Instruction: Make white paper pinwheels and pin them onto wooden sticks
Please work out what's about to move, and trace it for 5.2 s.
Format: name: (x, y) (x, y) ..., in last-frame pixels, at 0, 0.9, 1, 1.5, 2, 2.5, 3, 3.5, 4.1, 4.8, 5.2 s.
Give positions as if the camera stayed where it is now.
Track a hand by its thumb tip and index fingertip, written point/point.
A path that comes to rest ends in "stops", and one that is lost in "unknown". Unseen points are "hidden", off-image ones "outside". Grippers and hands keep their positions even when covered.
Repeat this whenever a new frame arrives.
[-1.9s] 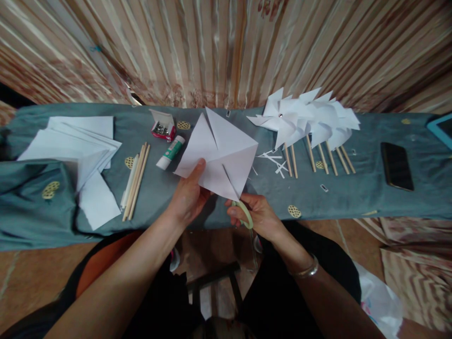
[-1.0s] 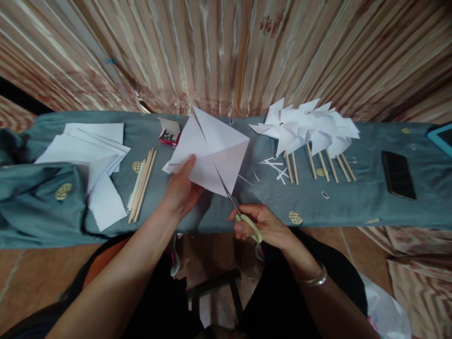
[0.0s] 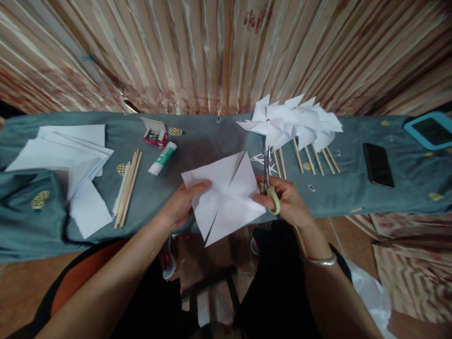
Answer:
white paper square with diagonal cuts: (224, 195) (222, 154) (213, 158) (205, 160) (182, 146) (185, 148) (188, 149) (189, 149) (186, 149) stops
green-handled scissors: (268, 186) (255, 170) (253, 171) (244, 177) (226, 209) (221, 211) stops
left hand: (214, 181)/(214, 180) (215, 174)/(210, 150) (217, 176)/(214, 156) (214, 173)/(205, 162) (194, 162)/(183, 151) (196, 163)/(188, 157) stops
right hand: (251, 197)/(254, 186) (236, 174)/(243, 169) (235, 174)/(242, 169) (224, 183)/(232, 174) (214, 218)/(214, 214) (206, 224)/(211, 220) stops

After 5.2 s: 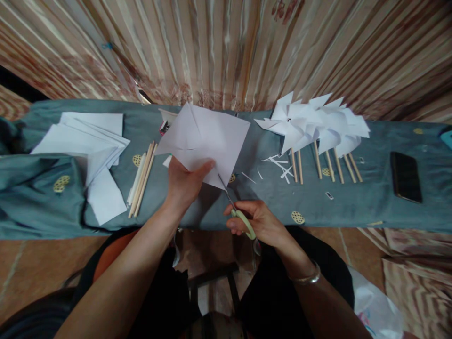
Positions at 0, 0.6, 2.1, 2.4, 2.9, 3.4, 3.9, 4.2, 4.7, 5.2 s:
white paper square with diagonal cuts: (203, 143) (202, 144) (205, 148) (206, 149) (210, 152) (212, 153) (211, 153) (211, 153) (218, 156) (217, 155)
left hand: (214, 159)/(206, 153) (214, 159)/(205, 153) (216, 164)/(207, 157) (215, 166)/(208, 158) (218, 167)/(210, 161) (219, 169)/(211, 162) (219, 169)/(211, 163) (220, 169)/(211, 162) (224, 173)/(216, 164) (225, 173)/(216, 163)

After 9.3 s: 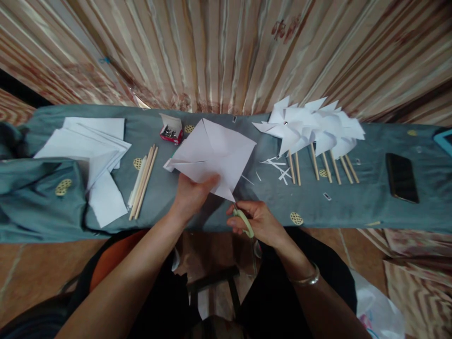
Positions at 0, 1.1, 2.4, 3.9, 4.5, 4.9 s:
white paper square with diagonal cuts: (213, 158) (225, 179) (220, 179) stops
green-handled scissors: (237, 210) (282, 180) stops
wooden stick: (147, 184) (147, 184) (147, 184) (147, 184) (134, 177) (141, 179)
left hand: (220, 175)/(213, 165) (232, 192)/(226, 180) (224, 208)/(229, 192) (174, 180)/(182, 175) (157, 177)/(163, 173) (174, 169)/(169, 158)
right hand: (223, 222)/(228, 218) (280, 187)/(291, 178) (245, 188)/(235, 175) (242, 186)/(237, 175) (240, 183)/(236, 174) (231, 184)/(226, 175)

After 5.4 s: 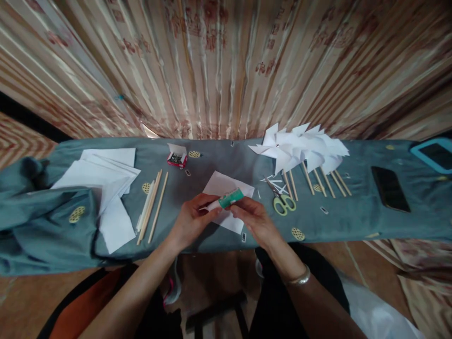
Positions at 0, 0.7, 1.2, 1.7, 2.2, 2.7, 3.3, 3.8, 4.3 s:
green and white glue stick: (229, 199) (259, 188) (247, 189) (239, 190) (238, 188) (234, 189) (231, 193) (230, 196) (231, 198)
white glue stick cap: (213, 205) (196, 190) (190, 188) stops
left hand: (221, 208)/(221, 200) (194, 194)/(201, 182) (230, 226)/(231, 207) (229, 227)/(231, 208) (230, 227)/(231, 207) (230, 227)/(231, 207) (230, 228)/(231, 208) (231, 228)/(230, 211) (231, 228)/(229, 211)
right hand: (231, 207)/(228, 201) (251, 193)/(251, 190) (248, 182)/(244, 191) (230, 193)/(234, 192) (228, 192)/(233, 193) (224, 194)/(229, 193) (223, 198)/(226, 195) (223, 201)/(225, 197) (225, 204)/(225, 199)

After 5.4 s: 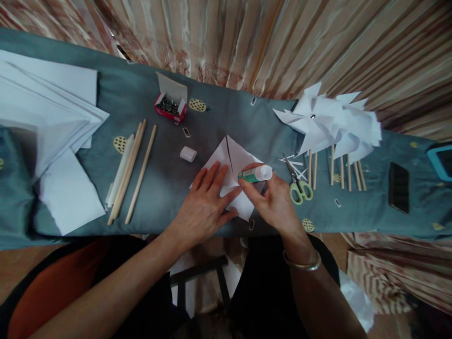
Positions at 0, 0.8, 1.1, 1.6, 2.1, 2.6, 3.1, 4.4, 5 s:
green and white glue stick: (254, 175) (253, 169) (251, 168) (246, 171) (247, 175) (297, 159) (296, 164) (251, 179) (249, 183)
white glue stick cap: (188, 153) (188, 153) (188, 153) (188, 153) (188, 153) (188, 153) (188, 153) (216, 176) (220, 181)
left hand: (235, 213)/(241, 188) (235, 213)/(241, 188) (235, 212)/(241, 188) (235, 212)/(241, 189) (235, 212)/(238, 190) (235, 212)/(241, 189) (232, 207)/(240, 182) (225, 187)/(217, 170) (224, 191)/(222, 175)
right hand: (242, 181)/(244, 173) (240, 175)/(243, 168) (238, 175)/(241, 167) (233, 177)/(236, 171) (235, 182)/(237, 175) (290, 156)/(285, 156) (304, 159)/(290, 157) (255, 186)/(256, 175) (250, 189)/(251, 179)

